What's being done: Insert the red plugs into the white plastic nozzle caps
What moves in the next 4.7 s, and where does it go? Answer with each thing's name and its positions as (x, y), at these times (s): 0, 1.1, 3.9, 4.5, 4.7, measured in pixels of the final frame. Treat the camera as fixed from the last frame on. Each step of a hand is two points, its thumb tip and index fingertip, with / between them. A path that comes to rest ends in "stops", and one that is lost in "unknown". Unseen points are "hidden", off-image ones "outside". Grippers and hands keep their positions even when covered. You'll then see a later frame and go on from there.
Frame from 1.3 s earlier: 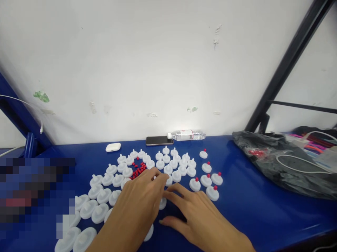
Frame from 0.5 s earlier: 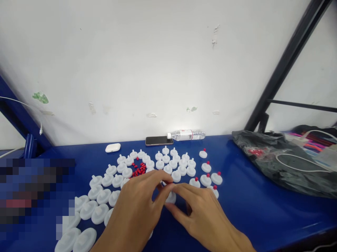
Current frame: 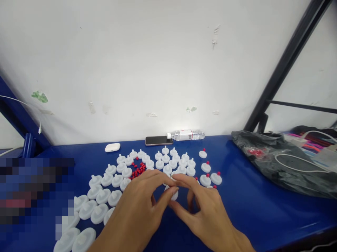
white plastic nozzle cap: (173, 193) (180, 190) (228, 182) stops
white plastic nozzle cap: (147, 231) (147, 231) hidden (174, 199) (169, 201)
left hand: (172, 185)/(177, 189) (152, 170)/(185, 174) unknown
right hand: (172, 198)/(172, 179) (182, 199)/(180, 182) (225, 175)/(224, 165) (167, 207)/(163, 192) (165, 209)/(158, 197)

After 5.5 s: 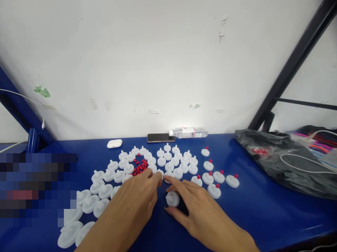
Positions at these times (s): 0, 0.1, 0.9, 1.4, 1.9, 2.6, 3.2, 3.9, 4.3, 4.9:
white plastic nozzle cap: (172, 199) (173, 197) (175, 194) (178, 187) (182, 183) (183, 183) (183, 189) (234, 198) (226, 193) (226, 193)
white plastic nozzle cap: hidden hidden hidden hidden hidden (130, 210) (130, 210) (130, 210) (130, 210) (151, 208)
white plastic nozzle cap: (168, 176) (168, 176) (168, 176) (168, 176) (168, 176) (168, 176) (168, 176) (168, 176) (168, 176) (165, 183)
small red plug: hidden hidden hidden hidden (178, 189) (185, 194) hidden hidden hidden (229, 187)
left hand: (147, 189)/(157, 191) (154, 190)/(165, 191) (162, 191)/(182, 191) (168, 188)/(178, 194) (177, 189)/(190, 187) (192, 194)/(182, 162) (198, 198)/(196, 181) (136, 164)/(137, 172) (127, 157)/(129, 188) unknown
right hand: (172, 208)/(163, 178) (173, 207)/(165, 173) (174, 203)/(167, 170) (177, 196)/(169, 169) (182, 196)/(179, 170) (186, 201)/(184, 170) (184, 213)/(194, 201) (234, 190)/(229, 188) (206, 186)/(199, 181) (173, 200)/(161, 191)

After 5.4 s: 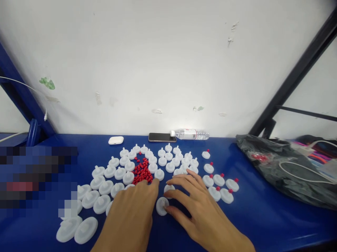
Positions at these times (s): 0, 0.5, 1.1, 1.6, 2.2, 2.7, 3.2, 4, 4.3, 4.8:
white plastic nozzle cap: (162, 206) (163, 205) (163, 206) (167, 207) (168, 207) (170, 204) (185, 191) (184, 178) (187, 175) (189, 185)
left hand: (144, 197)/(156, 189) (142, 182)/(148, 180) (144, 187)/(151, 188) (158, 190)/(163, 199) (158, 198)/(168, 206) (162, 197)/(170, 208) (185, 187)/(197, 191) (180, 187)/(203, 185) (188, 188)/(205, 179) (207, 201)/(191, 164)
right hand: (169, 205)/(164, 199) (164, 216)/(160, 200) (165, 214)/(160, 202) (165, 213)/(160, 196) (165, 214)/(159, 196) (170, 207)/(167, 195) (186, 193)/(184, 180) (196, 189)/(188, 173) (197, 187)/(188, 167) (199, 200)/(186, 175)

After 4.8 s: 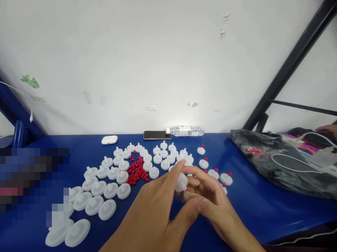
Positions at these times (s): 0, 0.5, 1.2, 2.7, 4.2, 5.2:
white plastic nozzle cap: (181, 182) (180, 181) (182, 180) (229, 163) stops
white plastic nozzle cap: hidden hidden hidden (166, 185) (174, 186) (172, 192)
small red plug: hidden (185, 189) (187, 189) hidden (231, 160) (231, 160)
left hand: (197, 197)/(183, 161) (198, 194)/(186, 162) (198, 194)/(188, 161) (154, 183)/(163, 174) (146, 196)/(153, 204) (166, 177)/(175, 180)
right hand: (188, 197)/(177, 172) (192, 197)/(179, 168) (191, 196)/(178, 167) (226, 155)/(225, 159) (170, 192)/(166, 180) (168, 198)/(163, 187)

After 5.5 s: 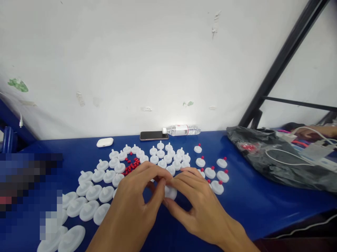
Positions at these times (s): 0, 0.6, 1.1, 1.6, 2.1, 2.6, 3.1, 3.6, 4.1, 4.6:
white plastic nozzle cap: (170, 192) (171, 188) (174, 186) (173, 191) (178, 187) (176, 190) (177, 191) (177, 193) (176, 195) (173, 185)
small red plug: (157, 179) hidden hidden hidden (173, 187) (186, 205) (188, 205) (189, 209) hidden hidden
left hand: (162, 180)/(172, 184) (160, 178)/(171, 183) (165, 174)/(169, 166) (169, 178)/(170, 166) (175, 187)/(176, 173) (196, 216)/(201, 203) (194, 214)/(195, 216) (193, 219)/(188, 219) (188, 220)/(182, 220) (191, 202)/(190, 197)
right hand: (166, 198)/(161, 189) (167, 194)/(164, 187) (170, 191)/(171, 173) (168, 199)/(163, 178) (174, 192)/(173, 179) (186, 195)/(177, 195) (192, 197)/(179, 199) (186, 199)/(179, 201) (180, 204)/(178, 205) (189, 196)/(181, 194)

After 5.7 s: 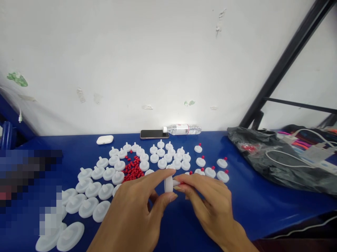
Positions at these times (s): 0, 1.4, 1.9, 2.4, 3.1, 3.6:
white plastic nozzle cap: (170, 184) (186, 162) (211, 154) (210, 162) stops
small red plug: (182, 183) hidden hidden (213, 158) (213, 158) hidden
right hand: (182, 183)/(176, 181) (196, 162)/(191, 163) (216, 155)/(215, 155) (216, 152)/(213, 152) (212, 151)/(210, 152) (202, 158)/(198, 156)

